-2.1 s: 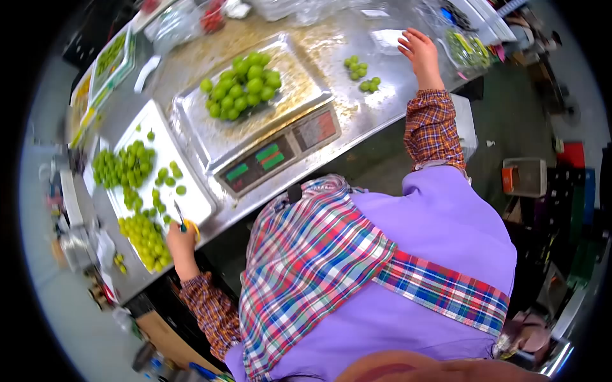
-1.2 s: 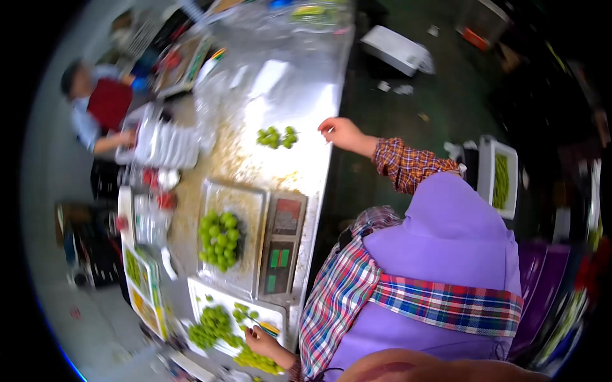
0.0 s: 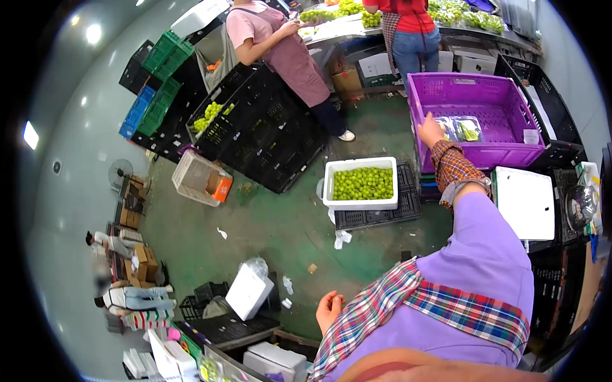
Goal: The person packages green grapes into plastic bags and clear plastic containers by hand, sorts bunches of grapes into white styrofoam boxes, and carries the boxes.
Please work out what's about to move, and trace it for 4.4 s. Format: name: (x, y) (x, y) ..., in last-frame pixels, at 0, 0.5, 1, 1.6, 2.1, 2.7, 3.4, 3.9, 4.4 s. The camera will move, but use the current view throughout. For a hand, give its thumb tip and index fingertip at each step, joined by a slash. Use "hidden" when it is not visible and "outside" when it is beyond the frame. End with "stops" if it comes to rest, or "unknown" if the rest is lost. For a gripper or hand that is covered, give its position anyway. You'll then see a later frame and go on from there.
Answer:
left hand: (336, 297)/(337, 293) (295, 230)/(296, 227) (301, 167)/(304, 168) (322, 87)/(324, 89) (343, 45)/(343, 46) (359, 28)/(357, 29) (343, 14)/(340, 15) (342, 24)/(339, 20) (343, 23)/(341, 24)
right hand: (421, 126)/(431, 115) (438, 137)/(446, 132) (435, 132)/(443, 127) (428, 117)/(438, 112) (423, 92)/(432, 92) (426, 92)/(434, 91) (428, 95)/(437, 93) (424, 93)/(432, 89) (422, 91)/(429, 89)

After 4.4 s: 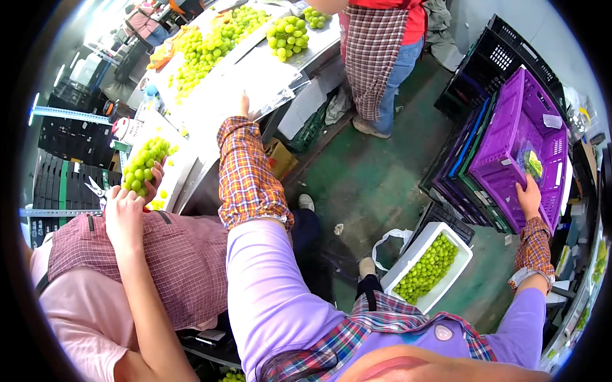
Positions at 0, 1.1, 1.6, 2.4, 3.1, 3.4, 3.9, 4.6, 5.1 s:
clear plastic bag: (260, 94) (521, 288) hidden (566, 321) hidden hidden hidden hidden hidden
left hand: (239, 89)/(233, 93) (518, 289)/(516, 294) (534, 374)/(537, 374) (566, 321)/(563, 322) unknown
right hand: (519, 184)/(524, 177) (522, 314)/(525, 304) unknown

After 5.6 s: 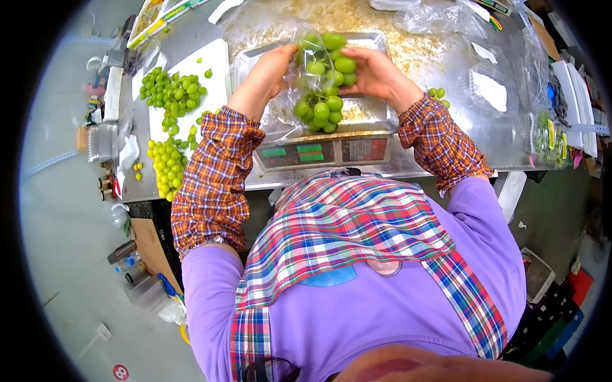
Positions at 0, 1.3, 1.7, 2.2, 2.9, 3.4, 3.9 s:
clear plastic bag: (292, 81) (250, 24) (275, 12) (289, 1) (293, 16) (288, 27) (310, 26)
larger bunch of green grapes: (328, 60) (356, 54) (287, 49) (278, 54) (277, 30) (294, 34) (318, 26)
left hand: (296, 45)/(304, 50) (235, 25)/(231, 25) (256, 27)/(252, 20) (270, 14)/(263, 12) (335, 42)/(334, 37) (348, 77)/(346, 73) (289, 80)/(285, 76)
right hand: (346, 47)/(330, 54) (377, 52)/(348, 47) (310, 38)/(280, 43) (287, 40)/(272, 49) (305, 46)/(294, 44) (310, 30)/(290, 40) (334, 28)/(308, 30)

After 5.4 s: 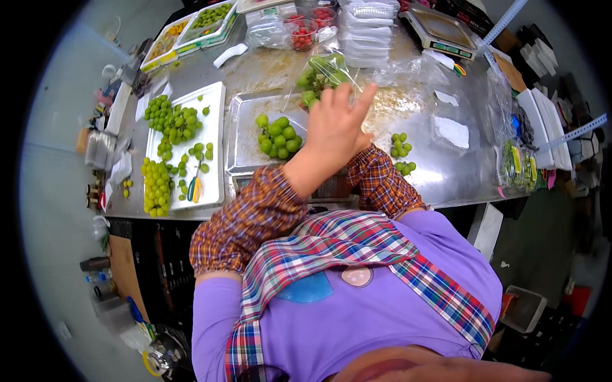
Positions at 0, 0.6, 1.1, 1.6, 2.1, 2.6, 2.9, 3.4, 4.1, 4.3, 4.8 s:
clear plastic bag: (328, 78) (305, 86) (329, 75) (331, 84) (326, 112) (331, 114) (334, 111) (337, 108) (337, 114) (336, 123) (341, 131)
larger bunch of green grapes: (322, 78) (293, 84) (319, 62) (316, 64) (309, 93) (318, 98) (317, 95) (313, 81) (298, 96) (304, 97) (317, 94)
left hand: (364, 117)/(362, 98) (376, 136)/(382, 121) (314, 120)/(309, 110) (344, 153)/(343, 146) (352, 170)/(349, 173) (351, 157)/(354, 158) (356, 160)/(356, 162) (351, 158)/(351, 159) (299, 135)/(299, 129) (259, 127)/(264, 119) (260, 136)/(258, 133)
right hand: (331, 93)/(316, 89) (314, 77)/(297, 77) (342, 62)/(314, 58) (333, 64)/(310, 62) (316, 89)/(312, 86) (346, 108)/(348, 95) (325, 97)/(335, 89) (322, 81)/(329, 76) (319, 98)/(315, 86) (337, 116)/(323, 98) (376, 159)/(367, 149)

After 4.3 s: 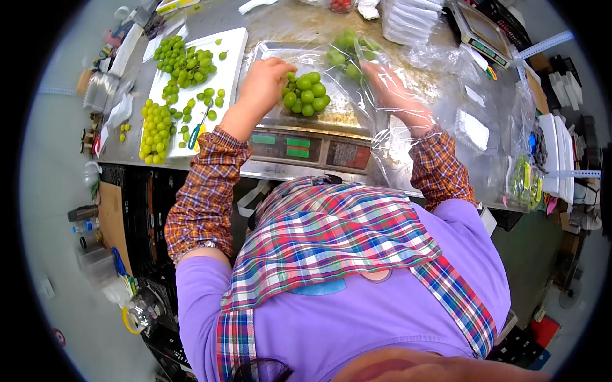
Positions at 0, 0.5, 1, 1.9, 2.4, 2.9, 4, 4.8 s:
clear plastic bag: (373, 91) (382, 100) (437, 91) (384, 86) (374, 80) (383, 81) (331, 84) (311, 63)
larger bunch of green grapes: (350, 54) (366, 56) (366, 56) (366, 56) (366, 56) (366, 56) (328, 64) (324, 68)
smaller bunch of green grapes: (305, 94) (314, 95) (476, 190) (430, 137) (405, 135) (399, 88) (307, 99) (301, 94)
left hand: (287, 78)/(294, 70) (288, 87)/(286, 83) (416, 143)/(418, 134) (385, 119)/(389, 112) (389, 131)/(389, 126) (383, 121)/(382, 116) (387, 120)/(374, 118) unknown
right hand: (373, 84)/(363, 62) (408, 138)/(402, 125) (467, 216)/(442, 114) (456, 153)/(438, 123) (409, 140)/(407, 116) (415, 89)/(403, 79) (358, 101)/(336, 88) unknown

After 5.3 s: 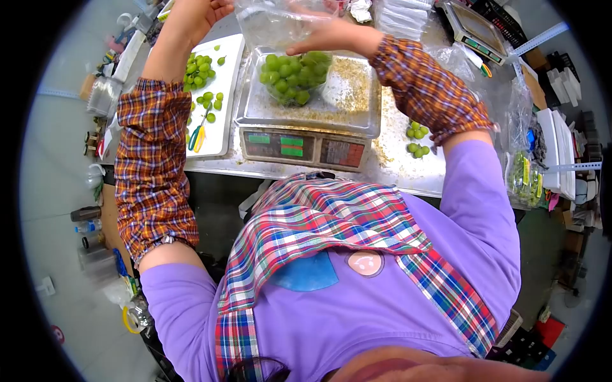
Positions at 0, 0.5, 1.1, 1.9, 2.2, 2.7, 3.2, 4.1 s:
clear plastic bag: (290, 53) (303, 59) (358, 91) (453, 132) (481, 141) (492, 154) (489, 147) (461, 101)
larger bunch of green grapes: (311, 69) (321, 70) (379, 107) (447, 146) (466, 145) (474, 153) (476, 141) (455, 101)
smaller bunch of green grapes: (285, 82) (306, 88) (353, 122) (444, 152) (475, 151) (489, 161) (483, 154) (452, 101)
left hand: outside (305, 63)/(292, 25) (362, 54)/(371, 54) (457, 101)/(441, 81) (490, 120)/(479, 104) (506, 138)/(493, 140) (489, 123)/(492, 123) (452, 90)/(453, 102)
right hand: (293, 41)/(292, 23) (283, 23)/(280, 17) (425, 133)/(434, 114) (461, 175)/(469, 141) (493, 164)/(486, 138) (503, 170)/(486, 148) (507, 160)/(493, 143) (462, 105)/(454, 103)

